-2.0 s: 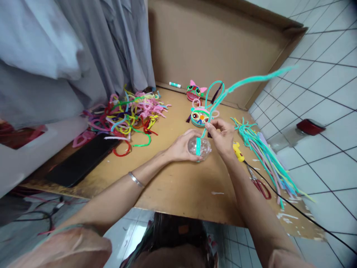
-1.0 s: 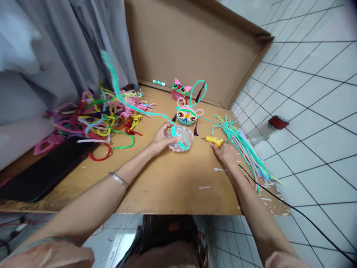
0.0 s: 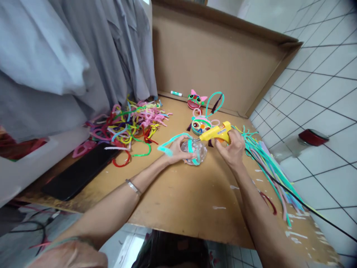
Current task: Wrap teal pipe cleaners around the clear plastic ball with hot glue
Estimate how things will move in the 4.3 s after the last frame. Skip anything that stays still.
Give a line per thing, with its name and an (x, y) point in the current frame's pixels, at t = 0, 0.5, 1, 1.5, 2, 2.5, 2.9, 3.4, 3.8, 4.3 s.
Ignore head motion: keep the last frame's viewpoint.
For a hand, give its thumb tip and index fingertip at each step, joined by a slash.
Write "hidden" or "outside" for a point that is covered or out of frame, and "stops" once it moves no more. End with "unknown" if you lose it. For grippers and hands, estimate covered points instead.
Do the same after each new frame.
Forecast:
teal pipe cleaner: (171, 141) (165, 159) (168, 163) (168, 166) (169, 168) (171, 170) (174, 173) (173, 171) (177, 171) (205, 197)
yellow hot glue gun: (218, 132) (222, 137) (221, 137) (220, 138) (220, 137) (222, 138) (222, 137) (232, 139) (232, 148) (233, 153)
left hand: (196, 157)/(192, 141) (198, 161)/(195, 143) (198, 162)/(196, 143) (198, 163)/(196, 144) (198, 164)/(196, 144) (197, 164)/(197, 144) (197, 165)/(197, 144) (198, 163)/(196, 144) (199, 164)/(196, 143) (199, 166)/(201, 147)
right hand: (217, 139)/(222, 139) (221, 143)/(224, 141) (221, 144)/(223, 140) (221, 144)/(223, 143) (222, 144)/(224, 144) (224, 145)/(226, 142) (224, 145)/(226, 143) (228, 143)/(232, 146) (229, 149)/(236, 151) (200, 155)/(197, 147)

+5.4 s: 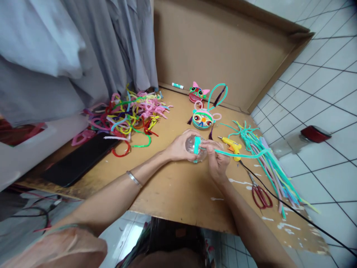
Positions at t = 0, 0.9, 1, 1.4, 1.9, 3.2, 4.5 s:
teal pipe cleaner: (229, 154) (227, 155) (228, 156) (228, 156) (228, 156) (207, 162) (207, 129)
yellow hot glue gun: (233, 146) (233, 146) (233, 146) (233, 146) (233, 146) (233, 146) (246, 134)
left hand: (198, 158)/(201, 138) (198, 157)/(199, 134) (199, 157)/(200, 133) (200, 157)/(201, 135) (201, 155)/(202, 135) (198, 153)/(196, 133) (197, 146)/(193, 134)
right hand: (208, 147)/(200, 148) (207, 148)/(198, 147) (206, 148)/(198, 147) (206, 148)/(198, 147) (207, 147)/(198, 146) (207, 142)/(205, 141) (241, 139)/(242, 141)

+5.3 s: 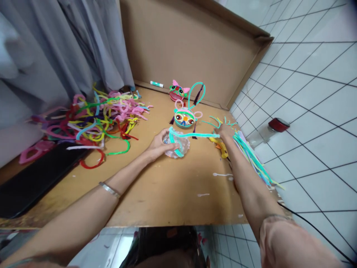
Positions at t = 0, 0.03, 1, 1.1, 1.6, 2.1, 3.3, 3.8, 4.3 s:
teal pipe cleaner: (190, 136) (189, 136) (189, 139) (191, 138) (189, 131) (193, 135) (196, 145) stops
yellow hot glue gun: (220, 146) (220, 146) (220, 146) (221, 147) (220, 128) (207, 127) (203, 129) stops

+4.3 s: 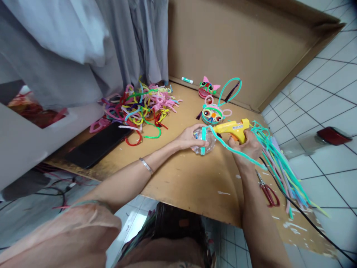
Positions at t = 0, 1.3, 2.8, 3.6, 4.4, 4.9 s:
teal pipe cleaner: (225, 144) (225, 149) (226, 153) stops
right hand: (232, 137)/(236, 135) (234, 138)/(237, 138) (234, 138)/(238, 140) stops

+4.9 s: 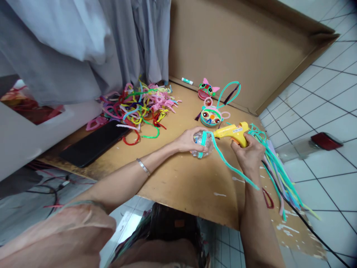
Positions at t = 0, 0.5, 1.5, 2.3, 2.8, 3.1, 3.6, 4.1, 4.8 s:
teal pipe cleaner: (222, 157) (221, 155) (224, 157) (233, 152) (232, 153) stops
yellow hot glue gun: (234, 132) (239, 139) (244, 148) stops
right hand: (234, 142)/(237, 145) (235, 145)/(239, 146) (213, 145)/(212, 136) (219, 145)/(212, 144) (215, 146)/(209, 145) stops

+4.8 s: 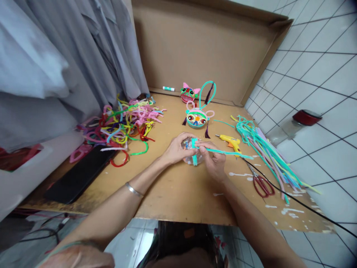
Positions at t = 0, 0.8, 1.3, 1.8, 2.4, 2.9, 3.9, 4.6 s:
teal pipe cleaner: (218, 152) (219, 151) (219, 152) (218, 150) (212, 159) (216, 147) stops
left hand: (197, 151)/(196, 140) (199, 153)/(196, 140) (200, 157)/(199, 139) (201, 162)/(200, 141) (198, 159)/(197, 139) stops

